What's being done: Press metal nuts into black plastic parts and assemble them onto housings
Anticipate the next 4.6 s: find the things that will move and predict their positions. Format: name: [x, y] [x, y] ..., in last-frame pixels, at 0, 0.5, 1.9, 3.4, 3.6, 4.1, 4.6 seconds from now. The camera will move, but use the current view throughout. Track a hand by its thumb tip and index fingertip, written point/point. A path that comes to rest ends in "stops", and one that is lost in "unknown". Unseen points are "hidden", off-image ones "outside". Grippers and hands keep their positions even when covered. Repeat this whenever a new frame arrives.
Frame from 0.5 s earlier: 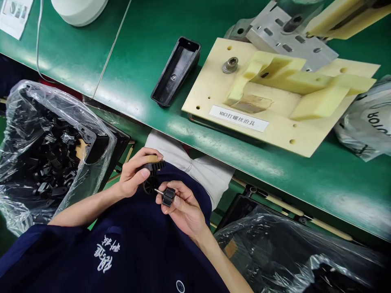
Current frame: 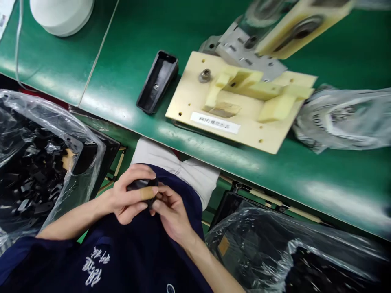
black plastic housing: [157, 81] [157, 81] [157, 81] [160, 108] [146, 80] [147, 73] [147, 73]
curved black plastic clamp arm: [141, 189] [181, 218] [246, 97] [261, 96] stops
black star knob with metal screw: [156, 198] [179, 200] [228, 94] [238, 95] stops
left hand: [144, 203]/[161, 197] [172, 272]/[185, 275] [151, 155]/[162, 152] [159, 113]/[145, 91] [148, 85]/[139, 66] [170, 118]/[178, 97] [171, 134]/[184, 123]

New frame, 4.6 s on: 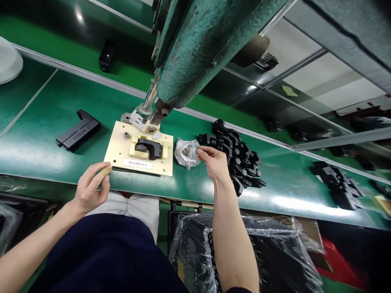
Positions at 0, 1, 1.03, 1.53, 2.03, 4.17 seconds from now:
small metal nut: [197, 150] [138, 200] [138, 200] [142, 201] [136, 199] hidden
left hand: [107, 175]/[114, 167] [132, 203]/[143, 194] [132, 203]/[144, 194] [134, 205]/[143, 194] [136, 195]/[129, 184] [128, 192]/[131, 183]
right hand: [197, 149]/[197, 149] [139, 203]/[142, 197] [138, 202]/[142, 196] [143, 206]/[142, 191] [139, 204]/[137, 201] [140, 192]/[134, 198]

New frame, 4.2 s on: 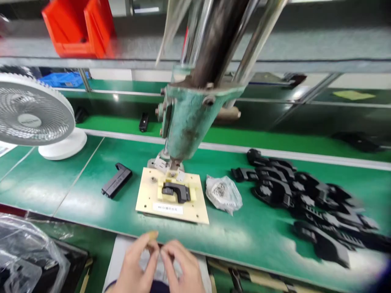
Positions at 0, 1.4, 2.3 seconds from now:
left hand: [153, 249]/[156, 237] [164, 178]/[162, 161] [167, 178]/[161, 155]
right hand: [166, 248]/[161, 257] [169, 178]/[166, 179] [167, 173]/[171, 179]

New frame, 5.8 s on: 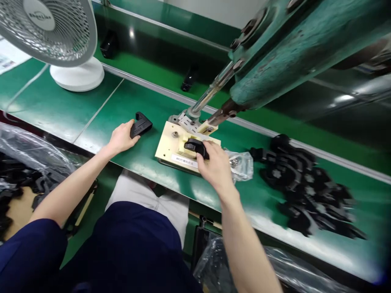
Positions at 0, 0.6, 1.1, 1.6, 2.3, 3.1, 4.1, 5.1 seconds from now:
black plastic housing: [139, 127] [135, 127] [136, 126] [125, 148] [143, 181] [130, 214] [125, 225] [124, 211]
curved black plastic clamp arm: [198, 147] [233, 187] [221, 172] [186, 192] [158, 188] [150, 223] [129, 238] [141, 205]
black star knob with metal screw: [189, 146] [242, 193] [216, 184] [187, 204] hidden hidden hidden hidden
left hand: [136, 136]/[133, 121] [131, 137]/[124, 117] [132, 136]/[124, 117] [124, 150]/[121, 147] [145, 188]/[141, 177] [137, 210]/[133, 213] [136, 206]/[128, 220] [133, 198]/[124, 204]
right hand: [196, 151]/[197, 139] [227, 190]/[230, 197] [224, 187]/[219, 177] [197, 204]/[186, 201] [156, 194]/[156, 197] [148, 229]/[145, 228] [136, 241]/[140, 249] [136, 202]/[140, 200]

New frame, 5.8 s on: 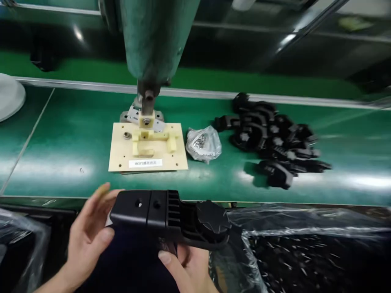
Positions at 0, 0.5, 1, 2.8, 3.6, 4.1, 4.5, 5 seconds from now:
black plastic housing: [139, 212] [132, 245] [247, 122] [215, 82] stops
curved black plastic clamp arm: [194, 226] [163, 251] [274, 121] [228, 81] stops
black plastic housing: hidden hidden hidden [190, 205] [101, 266] [114, 240] [117, 251] [119, 271]
curved black plastic clamp arm with knob: [276, 173] [276, 173] [276, 173] [276, 173] [276, 173] [272, 182] [269, 189] [265, 198]
left hand: [109, 228]/[103, 191] [123, 265]/[128, 208] [93, 175]/[88, 159] [95, 177]/[84, 157] [97, 224]/[120, 229] [104, 224]/[114, 229] [112, 251]/[119, 238] [118, 279]/[138, 248]

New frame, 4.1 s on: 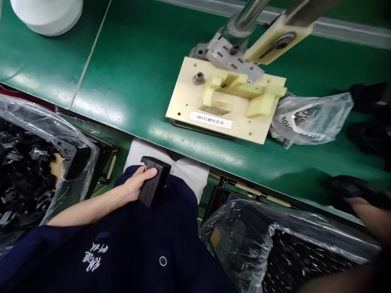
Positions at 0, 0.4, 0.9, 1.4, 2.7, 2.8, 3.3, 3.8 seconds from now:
black plastic housing: [153, 181] [157, 188] [163, 203] [158, 190] [142, 191] [140, 181] [136, 180] [136, 178]
curved black plastic clamp arm with knob: outside outside outside [270, 197] [152, 182] [147, 195] [144, 187] [141, 196]
left hand: [157, 168]/[159, 174] [161, 190]/[163, 183] [165, 210]/[179, 197] [165, 173]/[169, 186] [148, 165]/[147, 180] [146, 161]/[141, 174] [146, 166]/[135, 173] [146, 162]/[136, 173]

